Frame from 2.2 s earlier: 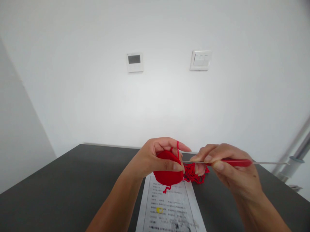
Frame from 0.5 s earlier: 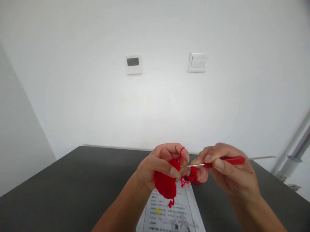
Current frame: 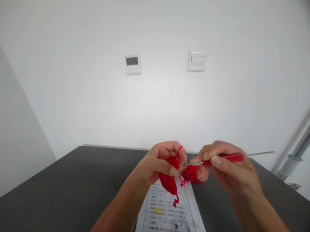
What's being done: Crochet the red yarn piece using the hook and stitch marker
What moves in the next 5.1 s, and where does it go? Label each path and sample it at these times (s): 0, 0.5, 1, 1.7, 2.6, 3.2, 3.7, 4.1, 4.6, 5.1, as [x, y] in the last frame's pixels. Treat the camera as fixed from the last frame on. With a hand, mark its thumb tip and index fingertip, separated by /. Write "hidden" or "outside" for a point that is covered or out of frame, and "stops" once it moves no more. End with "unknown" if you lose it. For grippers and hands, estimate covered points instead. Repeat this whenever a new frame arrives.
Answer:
red-handled crochet hook: [223, 159] [211, 153] [205, 147] [195, 151] [199, 152] [192, 150] [190, 152] [197, 149] [204, 148] [209, 149]
red crocheted piece: [169, 175] [171, 165] [170, 162] [173, 161] [170, 161] [170, 157] [170, 159] [166, 154] [168, 154] [169, 160]
left hand: [179, 178]/[181, 162] [185, 180]/[183, 164] [182, 154]/[181, 144] [183, 155]/[179, 150] [176, 152]/[178, 141] [179, 152]/[180, 146] [182, 156]/[180, 152] [179, 153]/[176, 149] [180, 152]/[177, 150] [176, 150]/[176, 150]
right hand: [210, 158]/[206, 159] [200, 148]/[198, 156] [198, 141]/[196, 145] [195, 145]/[193, 145] [188, 145]/[185, 149] [188, 144]/[186, 144] [190, 145]/[188, 146] [191, 143]/[191, 146] [196, 141]/[194, 145] [200, 140]/[197, 147]

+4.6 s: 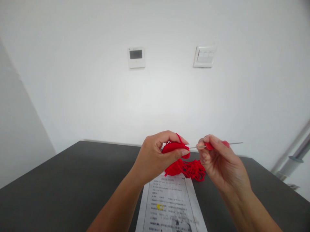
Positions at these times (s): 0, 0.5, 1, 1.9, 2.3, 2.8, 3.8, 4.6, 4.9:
red-handled crochet hook: [217, 146] [224, 147] [227, 150] [236, 156] [237, 155] [236, 155] [237, 156] [225, 152] [216, 150]
red crocheted piece: [176, 151] [177, 157] [178, 158] [177, 159] [177, 159] [177, 158] [177, 158] [183, 164] [182, 161]
left hand: [190, 150]/[186, 147] [185, 147]/[185, 148] [186, 148]/[185, 149] [184, 147]/[183, 149] [185, 147]/[183, 148] [184, 147]/[183, 148] [185, 147]/[184, 148] [192, 155]/[185, 153] [190, 152]/[186, 151]
right hand: [209, 138]/[206, 142] [215, 137]/[209, 145] [218, 139]/[210, 145] [222, 145]/[215, 148] [224, 144]/[216, 148] [223, 145]/[216, 148] [222, 145]/[216, 149] [214, 143]/[209, 149] [209, 140]/[205, 145]

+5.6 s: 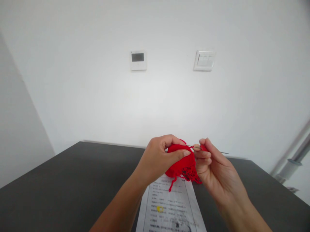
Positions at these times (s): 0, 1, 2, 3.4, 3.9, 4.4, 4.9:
red-handled crochet hook: [205, 148] [228, 167] [218, 172] [221, 170] [227, 166] [233, 171] [169, 195]
red crocheted piece: [180, 161] [173, 150] [171, 148] [170, 155] [170, 155] [165, 144] [170, 145]
left hand: [188, 152]/[185, 152] [176, 143]/[177, 144] [174, 143]/[174, 143] [179, 143]/[174, 144] [180, 145]/[174, 145] [171, 134]/[165, 137] [175, 137]/[171, 137]
right hand: [206, 144]/[204, 141] [202, 154]/[199, 154] [194, 161]/[189, 159] [198, 165]/[194, 166] [211, 161]/[203, 163] [216, 169]/[207, 192] [173, 201]/[172, 195]

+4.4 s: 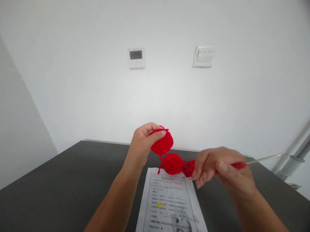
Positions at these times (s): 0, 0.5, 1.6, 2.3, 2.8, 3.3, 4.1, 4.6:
red-handled crochet hook: [230, 168] [169, 192] [174, 197] stops
red crocheted piece: [162, 142] [168, 143] [183, 160] [185, 162] [186, 162] [186, 161] [189, 161] [189, 159]
left hand: [169, 132]/[163, 134] [173, 134]/[169, 135] [189, 150]/[185, 153] [189, 147]/[185, 155] [188, 147]/[183, 157] [187, 146]/[184, 156] [191, 147]/[190, 155] [190, 147]/[193, 149]
right hand: [213, 165]/[204, 188] [172, 198]/[171, 193] [193, 152]/[191, 163] [192, 150]/[192, 158] [194, 149]/[192, 156] [192, 150]/[192, 155] [199, 150]/[195, 157] [202, 153]/[195, 158]

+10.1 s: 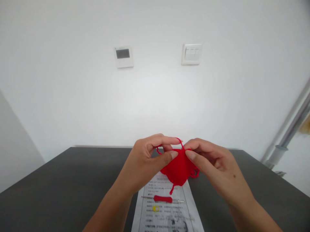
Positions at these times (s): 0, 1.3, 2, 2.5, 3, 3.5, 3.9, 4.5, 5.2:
red crocheted piece: [178, 166] [178, 165] [178, 166] [178, 166] [177, 165] [178, 164] [182, 162] [174, 157] [174, 158]
left hand: [177, 151]/[181, 143] [177, 153]/[182, 145] [175, 151]/[180, 143] [175, 152]/[180, 143] [174, 151]/[178, 142] [172, 145]/[175, 146] [161, 133]/[161, 132] [178, 149]/[173, 149] [174, 146]/[172, 149]
right hand: [184, 150]/[180, 160] [182, 151]/[181, 159] [182, 150]/[182, 156] [181, 153]/[182, 157] [181, 152]/[182, 157] [183, 149]/[183, 157] [184, 146]/[185, 154] [181, 146]/[183, 149] [180, 150]/[180, 150]

